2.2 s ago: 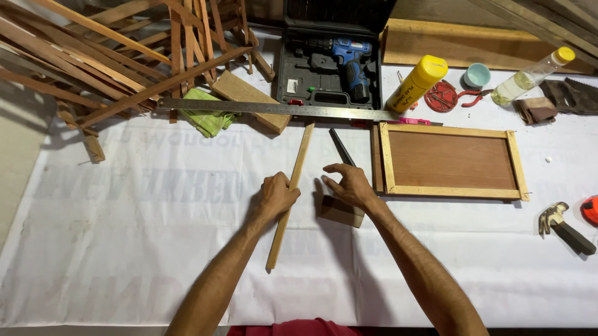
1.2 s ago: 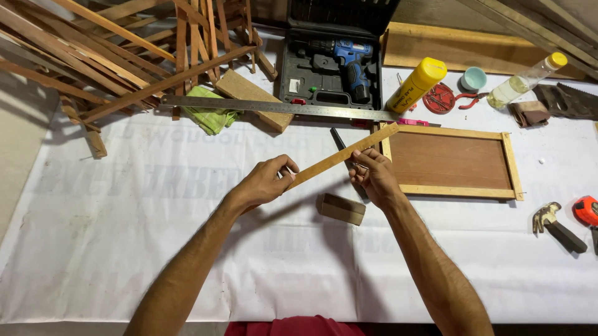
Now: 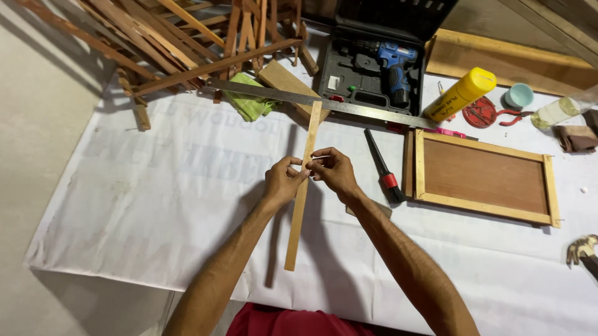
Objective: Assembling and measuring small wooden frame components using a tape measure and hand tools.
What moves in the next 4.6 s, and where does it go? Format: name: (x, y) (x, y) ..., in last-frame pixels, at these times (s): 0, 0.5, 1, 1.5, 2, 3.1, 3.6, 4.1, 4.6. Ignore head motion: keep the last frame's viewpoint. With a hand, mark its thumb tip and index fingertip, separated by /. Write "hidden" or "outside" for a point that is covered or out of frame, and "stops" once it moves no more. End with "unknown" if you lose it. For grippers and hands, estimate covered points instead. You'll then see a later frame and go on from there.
thin wooden strip: (303, 185) (281, 184) (280, 184) (284, 183) (284, 183) (284, 183) (284, 183) (284, 183) (286, 177)
folded sandpaper: (372, 211) (372, 211) (372, 211) (372, 211) (378, 207) (315, 115) (295, 145) (286, 192) (287, 154)
left hand: (309, 172)/(303, 166) (287, 173)/(284, 164) (288, 175)/(284, 167) (318, 175)/(312, 167) (362, 213)/(364, 191) (311, 133)/(307, 118) (291, 152)/(293, 145) (277, 201)/(289, 193) (280, 170)/(292, 161)
right hand: (311, 163)/(313, 156) (291, 167)/(296, 159) (289, 170)/(294, 156) (339, 173)/(343, 161) (375, 215)/(378, 194) (320, 137)/(323, 130) (311, 158)/(304, 149) (303, 200)/(293, 187) (307, 174)/(295, 159)

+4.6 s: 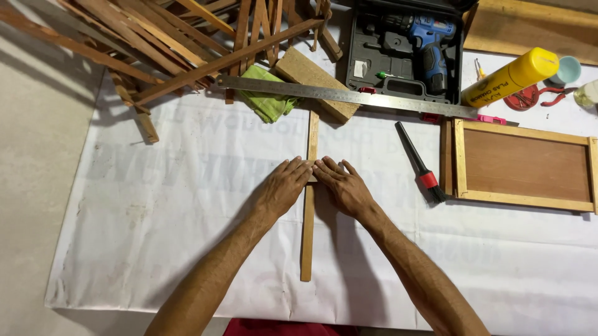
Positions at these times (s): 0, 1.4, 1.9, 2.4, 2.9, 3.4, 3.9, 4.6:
thin wooden strip: (309, 194) (312, 194) (311, 174) (307, 179) (314, 187) (312, 136) (311, 114) (314, 141)
folded sandpaper: (312, 173) (311, 200) (312, 154) (306, 161) (310, 207) (309, 168) (308, 154) (356, 206)
left hand: (296, 178)/(309, 167) (298, 213)/(306, 198) (297, 165)/(307, 148) (295, 171)/(302, 157) (296, 220)/(305, 201) (295, 180)/(304, 163) (294, 163)/(304, 149) (334, 216)/(345, 205)
right hand: (328, 182)/(313, 165) (331, 215)/(316, 195) (330, 166)/(316, 148) (322, 170)/(311, 155) (328, 221)/(315, 201) (326, 180)/(313, 162) (326, 166)/(312, 148) (376, 224)/(364, 205)

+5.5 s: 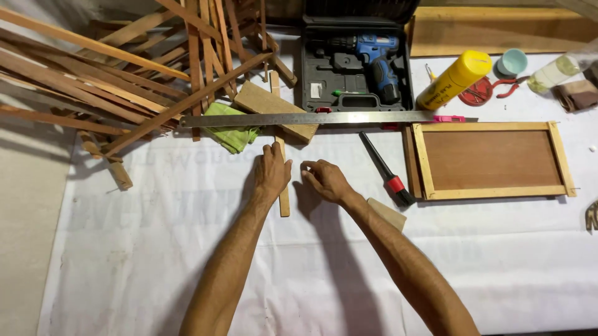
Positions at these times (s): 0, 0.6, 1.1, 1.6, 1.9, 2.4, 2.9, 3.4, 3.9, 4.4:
thin wooden strip: (279, 144) (283, 191) (287, 220) (284, 228) (284, 228) (284, 228) (284, 228) (284, 228) (288, 229) (289, 246)
folded sandpaper: (387, 216) (387, 216) (387, 216) (381, 221) (385, 222) (352, 197) (277, 204) (279, 203) (279, 177) (281, 192)
left hand: (291, 162)/(277, 147) (285, 210)/(275, 184) (289, 250)/(278, 219) (349, 230)/(346, 209) (376, 226)/(377, 201) (335, 196)/(338, 191) (267, 211)/(271, 196) (265, 214)/(273, 196) (265, 187)/(273, 170) (268, 206)/(275, 187)
right hand: (304, 173)/(303, 165) (290, 181)/(290, 169) (290, 225)/(293, 207) (379, 225)/(383, 214) (391, 233)/(397, 214) (360, 204)/(363, 198) (295, 209)/(281, 197) (296, 211)/(282, 197) (297, 186)/(281, 172) (304, 200)/(283, 187)

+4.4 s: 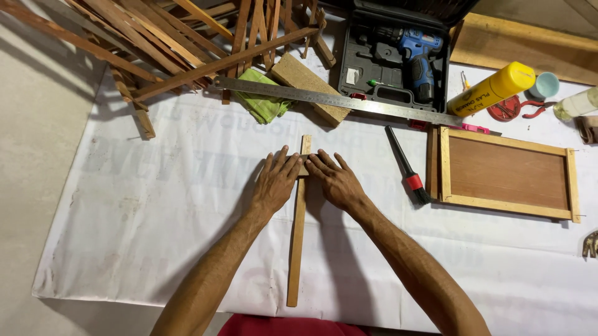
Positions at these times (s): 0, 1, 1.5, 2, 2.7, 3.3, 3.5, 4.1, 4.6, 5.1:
folded sandpaper: (305, 165) (307, 148) (299, 189) (305, 151) (295, 190) (303, 143) (303, 141) (366, 167) (368, 156) (379, 169)
left hand: (289, 175)/(299, 159) (292, 157)/(303, 143) (282, 202)/(296, 186) (287, 163)/(302, 149) (274, 203)/(292, 186) (288, 156)/(299, 143) (289, 153)/(298, 139) (354, 154)/(343, 142) (352, 156)/(345, 139) (316, 177)/(294, 167)
right hand: (325, 177)/(307, 160) (329, 164)/(311, 145) (324, 204)/(303, 185) (322, 167)/(308, 150) (320, 203)/(297, 185) (320, 160)/(304, 142) (322, 157)/(303, 140) (377, 167)/(373, 162) (375, 161)/(381, 156) (342, 166)/(348, 160)

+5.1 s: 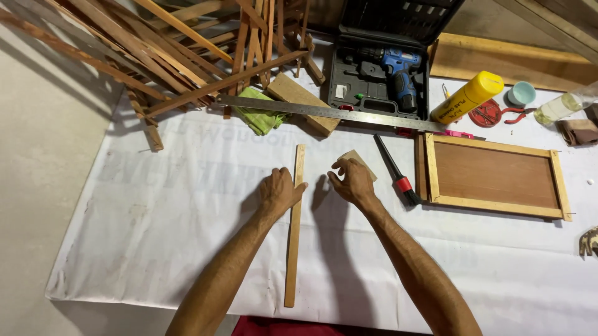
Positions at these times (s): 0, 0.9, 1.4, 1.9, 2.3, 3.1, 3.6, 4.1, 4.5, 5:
thin wooden strip: (295, 223) (318, 212) (393, 203) (496, 206) (557, 224) (597, 237) (548, 200) (430, 218) (416, 225) (432, 223)
left hand: (306, 186)/(285, 178) (319, 183)/(303, 193) (396, 170)/(380, 172) (512, 185)/(493, 181) (582, 209)/(556, 202) outside (559, 191)/(543, 192) (387, 217)/(378, 204) (371, 226)/(361, 215) (384, 218)/(374, 213)
right hand: (330, 174)/(336, 168) (318, 208)/(314, 211) (395, 192)/(387, 201) (511, 198)/(494, 203) (578, 218)/(559, 220) outside (569, 229)/(559, 217) (450, 231)/(445, 217) (438, 233)/(433, 227) (454, 228)/(452, 226)

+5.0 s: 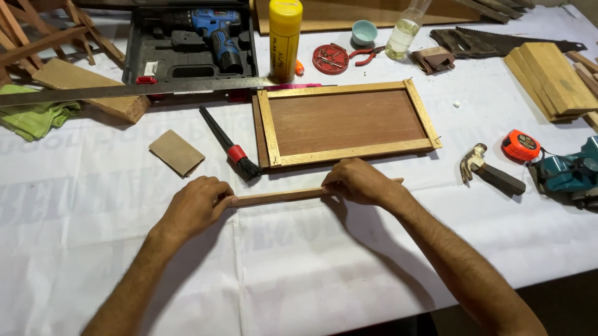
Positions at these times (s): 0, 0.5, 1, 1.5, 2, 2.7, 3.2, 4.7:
thin wooden strip: (308, 193) (319, 192) (340, 191) stops
left hand: (237, 202)/(228, 201) (256, 192)/(246, 185) (351, 154)/(348, 142) (472, 82)/(470, 70) (595, 45)/outside outside outside outside
right hand: (326, 190)/(326, 189) (341, 187)/(346, 185) (404, 169)/(404, 160) (513, 95)/(512, 81) outside outside outside outside

